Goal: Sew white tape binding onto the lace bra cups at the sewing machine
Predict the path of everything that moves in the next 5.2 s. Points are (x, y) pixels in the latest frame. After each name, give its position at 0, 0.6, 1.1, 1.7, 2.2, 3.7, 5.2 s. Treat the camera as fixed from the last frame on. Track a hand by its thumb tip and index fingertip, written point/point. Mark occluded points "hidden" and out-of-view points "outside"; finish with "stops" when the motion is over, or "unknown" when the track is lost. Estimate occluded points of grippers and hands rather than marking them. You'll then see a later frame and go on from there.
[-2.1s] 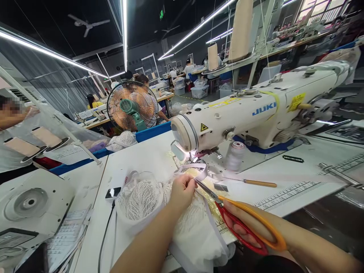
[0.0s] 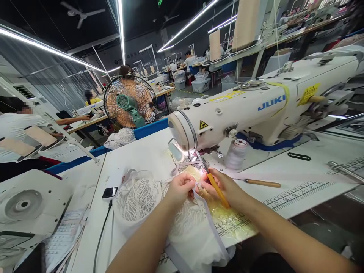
right hand: (200, 185)/(206, 183) (201, 184)/(204, 180) (202, 183)/(208, 181) (202, 182)/(208, 181) (199, 186)/(207, 183) (201, 181)/(208, 182) (201, 186)/(200, 177)

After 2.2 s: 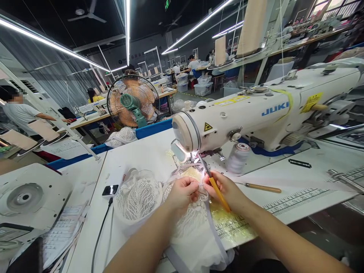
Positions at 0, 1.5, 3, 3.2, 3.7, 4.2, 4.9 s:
right hand: (201, 187)/(209, 185) (203, 183)/(209, 183) (202, 187)/(201, 178) (202, 185)/(204, 180) stops

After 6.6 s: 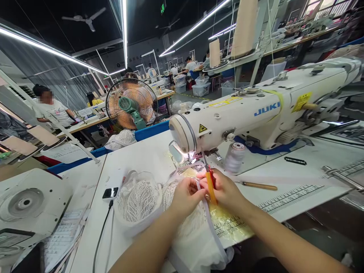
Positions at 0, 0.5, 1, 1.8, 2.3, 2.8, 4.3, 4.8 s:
orange and red handled scissors: (210, 180) (210, 182) (208, 185) (210, 186) (211, 185) (212, 186) (212, 184) (236, 194)
left hand: (205, 190)/(199, 189) (197, 180)/(195, 184) (201, 183)/(203, 190) (198, 183)/(197, 187) (198, 182)/(196, 186) (201, 184)/(199, 188) (198, 183)/(194, 190) (195, 179)/(194, 185)
right hand: (203, 186)/(200, 178) (204, 183)/(205, 181) (203, 185)/(209, 184) (201, 188)/(205, 185) (203, 185)/(206, 183) (202, 186)/(209, 186) (203, 187)/(207, 182) (221, 195)/(217, 188)

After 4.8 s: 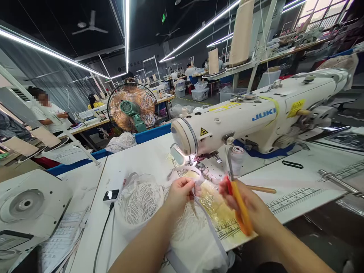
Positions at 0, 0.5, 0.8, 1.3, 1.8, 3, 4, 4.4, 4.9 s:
orange and red handled scissors: (236, 196) (233, 229) (234, 229) (234, 229) stops
right hand: (222, 196)/(217, 190) (218, 212)/(216, 238) (220, 211)/(218, 237) (219, 210)/(218, 237) (218, 210)/(218, 235) (218, 208)/(216, 232) (217, 212)/(216, 236) (217, 211)/(217, 236) (222, 209)/(222, 235)

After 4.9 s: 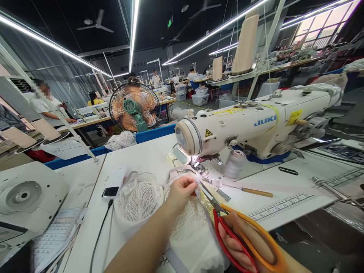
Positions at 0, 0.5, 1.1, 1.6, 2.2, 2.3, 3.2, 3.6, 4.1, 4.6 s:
orange and red handled scissors: (235, 227) (238, 224) (238, 221) (239, 222) (241, 223) (240, 213) (220, 186) (221, 186) (223, 184) (222, 183)
left hand: (200, 183)/(198, 186) (197, 179)/(195, 188) (196, 181)/(196, 188) (196, 180)/(195, 188) (197, 181)/(196, 188) (198, 181)/(196, 189) (201, 183)/(198, 192) (202, 185)/(198, 192) (202, 193)/(204, 195) (203, 193)/(202, 195)

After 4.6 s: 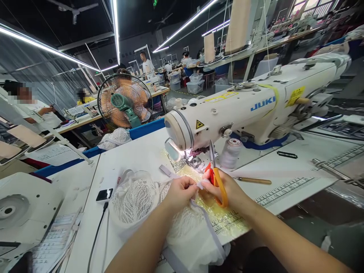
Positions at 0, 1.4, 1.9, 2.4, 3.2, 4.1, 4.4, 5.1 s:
orange and red handled scissors: (216, 177) (234, 236) (308, 193) (259, 158) (265, 162) stops
small grey tape piece: (220, 187) (220, 187) (220, 187) (220, 187) (221, 185) (233, 185) hidden hidden
right hand: (203, 183)/(210, 184) (223, 214)/(224, 246) (287, 181)/(315, 195) (258, 152)/(271, 156) (219, 188)/(222, 186) (242, 186)/(239, 186) (204, 188)/(208, 194) (201, 181)/(207, 191)

